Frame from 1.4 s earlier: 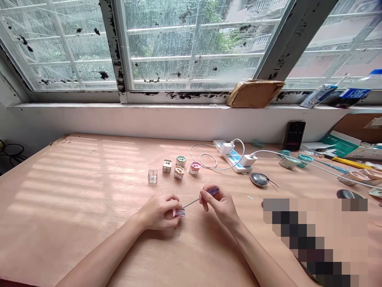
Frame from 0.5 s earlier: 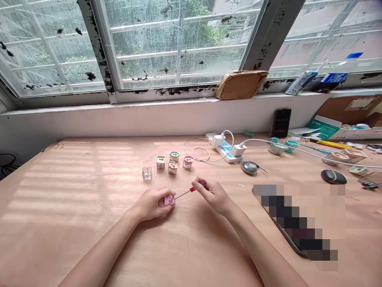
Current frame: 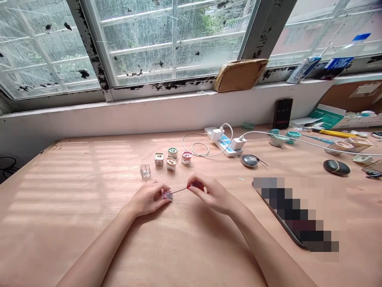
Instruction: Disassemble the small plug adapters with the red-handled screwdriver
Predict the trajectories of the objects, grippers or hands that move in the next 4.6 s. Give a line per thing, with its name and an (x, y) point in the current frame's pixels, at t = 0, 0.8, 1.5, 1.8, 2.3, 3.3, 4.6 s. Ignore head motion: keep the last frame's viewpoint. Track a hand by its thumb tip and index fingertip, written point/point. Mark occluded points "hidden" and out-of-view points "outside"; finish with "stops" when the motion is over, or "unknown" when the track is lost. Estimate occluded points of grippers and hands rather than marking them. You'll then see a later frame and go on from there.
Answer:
right hand: (190, 185)/(190, 190) (184, 188)/(186, 193) (186, 187)/(187, 189) (185, 185)/(191, 188) (186, 187)/(189, 191) (187, 186)/(196, 192) (188, 184)/(198, 192)

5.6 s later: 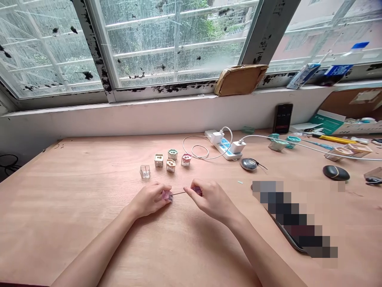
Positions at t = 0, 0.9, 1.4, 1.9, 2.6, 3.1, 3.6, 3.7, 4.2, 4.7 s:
red and purple handled screwdriver: (187, 191) (185, 183) stops
pink square adapter insert: (167, 195) (143, 167) (148, 172) (139, 166) (135, 165) stops
clear plastic housing: (145, 171) (145, 171) (145, 177) (138, 170) (135, 170) stops
cream square adapter insert: (159, 158) (159, 158) (159, 158) (159, 158) (159, 158) (158, 158) (157, 172) (158, 178) (156, 187) (157, 188)
clear plastic housing: (159, 163) (159, 163) (159, 163) (159, 163) (159, 163) (159, 164) (156, 177) (157, 182) (155, 191) (155, 193)
left hand: (169, 199)/(171, 191) (141, 170)/(144, 162) (148, 177)/(150, 170) (138, 172)/(136, 160) (137, 172)/(137, 166) (157, 170)/(162, 160) (156, 180)/(156, 182) (155, 185)/(154, 185) (156, 193)/(160, 187) (157, 195)/(161, 187)
right hand: (186, 186)/(196, 197) (184, 177)/(190, 189) (185, 178)/(190, 190) (185, 180)/(189, 191) (182, 181)/(187, 192) (184, 180)/(188, 191) (185, 179)/(189, 190) (185, 180)/(189, 190) (185, 183)/(185, 184) (184, 184)/(185, 185)

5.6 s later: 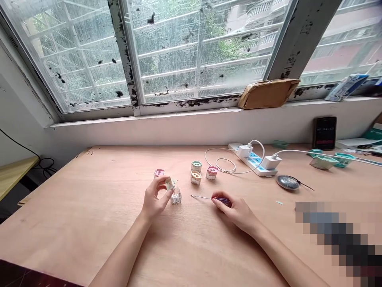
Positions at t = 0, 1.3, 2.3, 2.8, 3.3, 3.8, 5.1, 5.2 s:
cream square adapter insert: (169, 184) (188, 220) stops
clear plastic housing: (176, 196) (178, 202) (178, 191) (179, 192) (180, 190) (177, 189) (174, 187) (174, 187)
left hand: (172, 190)/(170, 178) (188, 216)/(184, 211) (176, 196)/(177, 185) (177, 195)/(177, 187) (180, 195)/(175, 186) (177, 193)/(173, 184) (171, 188)/(170, 180) (175, 193)/(175, 186)

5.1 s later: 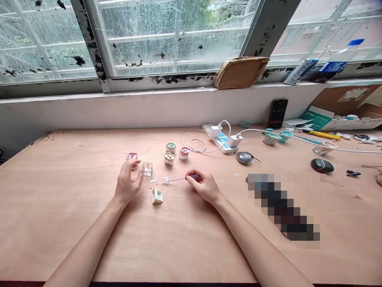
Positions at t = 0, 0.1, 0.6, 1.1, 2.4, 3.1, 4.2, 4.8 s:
red and purple handled screwdriver: (185, 179) (184, 179) (185, 177) (187, 184) (194, 185) (195, 174) (187, 178) (187, 182)
cream square adapter insert: (157, 196) (157, 196) (158, 195) (160, 195) (167, 193) (163, 188) stops
small clear plastic cover: (165, 181) (165, 181) (164, 180) (167, 191) (174, 196) (178, 179) (172, 180) (170, 194)
left hand: (142, 171)/(141, 163) (145, 175)/(146, 169) (157, 203)/(158, 191) (160, 202)/(161, 190) (164, 199)/(170, 186) (163, 193)/(166, 180) stops
right hand: (186, 177)/(187, 180) (186, 177)/(187, 180) (187, 175)/(187, 177) (188, 179)/(191, 184) (192, 170)/(198, 181) (197, 164)/(198, 173) (187, 174)/(189, 182) (188, 172)/(191, 184)

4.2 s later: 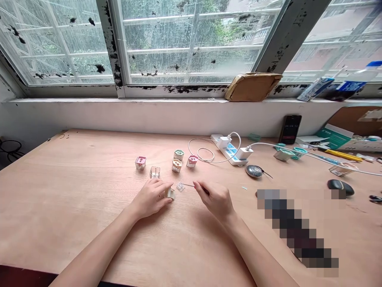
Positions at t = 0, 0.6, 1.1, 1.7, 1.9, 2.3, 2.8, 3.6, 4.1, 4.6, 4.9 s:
red and purple handled screwdriver: (195, 187) (196, 191) (195, 190) (196, 190) (197, 188) (196, 188) (205, 186) (192, 190) (192, 188) (195, 184) (197, 184)
cream square adapter insert: (170, 194) (171, 195) (170, 197) (168, 194) (167, 193) (169, 194) (167, 197) (169, 198) (168, 192) (167, 188) (167, 187)
small clear plastic cover: (180, 187) (178, 200) (177, 200) (177, 198) (176, 198) (177, 203) (177, 203) (176, 203) (175, 196) (174, 191) (175, 188)
left hand: (171, 199)/(175, 185) (170, 200)/(175, 185) (172, 202)/(175, 190) (171, 201)/(171, 188) (170, 199)/(170, 187) (170, 201)/(171, 187) (172, 205)/(174, 191) (174, 205)/(174, 192) (171, 198)/(171, 185) (171, 194)/(168, 184) (170, 191)/(167, 183)
right hand: (196, 183)/(197, 191) (197, 181)/(199, 193) (196, 179)/(197, 191) (197, 178)/(198, 190) (199, 177)/(199, 188) (199, 177)/(198, 188) (206, 175)/(206, 181) (192, 183)/(193, 187) (195, 180)/(194, 185) (199, 178)/(198, 184) (202, 177)/(199, 184)

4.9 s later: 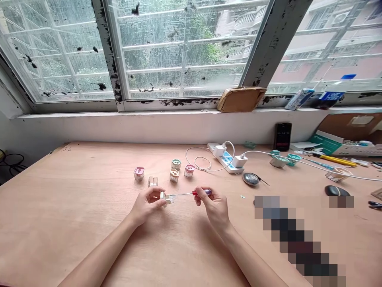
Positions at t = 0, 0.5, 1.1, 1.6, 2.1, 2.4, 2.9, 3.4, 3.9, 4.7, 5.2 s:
red and purple handled screwdriver: (193, 194) (192, 195) (192, 196) (215, 204) (203, 202) (192, 214) (192, 212) stops
cream square adapter insert: (164, 197) (164, 198) (165, 199) (168, 201) (168, 203) (170, 206) stops
small clear plastic cover: (172, 199) (171, 200) (170, 198) (174, 203) (173, 205) (175, 207) (176, 204) stops
left hand: (167, 201)/(164, 193) (167, 200)/(165, 193) (164, 195)/(168, 197) (166, 199)/(173, 201) (167, 202)/(173, 202) (168, 205)/(175, 204) (170, 209)/(170, 201) (170, 209)/(170, 200) (170, 207)/(169, 200) (169, 207)/(170, 201) (168, 205)/(173, 201)
right hand: (196, 187)/(195, 193) (195, 189)/(194, 195) (195, 190)/(194, 195) (224, 184)/(215, 199) (190, 195)/(194, 206) (178, 209)/(174, 203) (177, 208)/(180, 207) (177, 207)/(181, 207) (176, 206)/(179, 206) (175, 206)/(176, 203) (176, 206)/(176, 203)

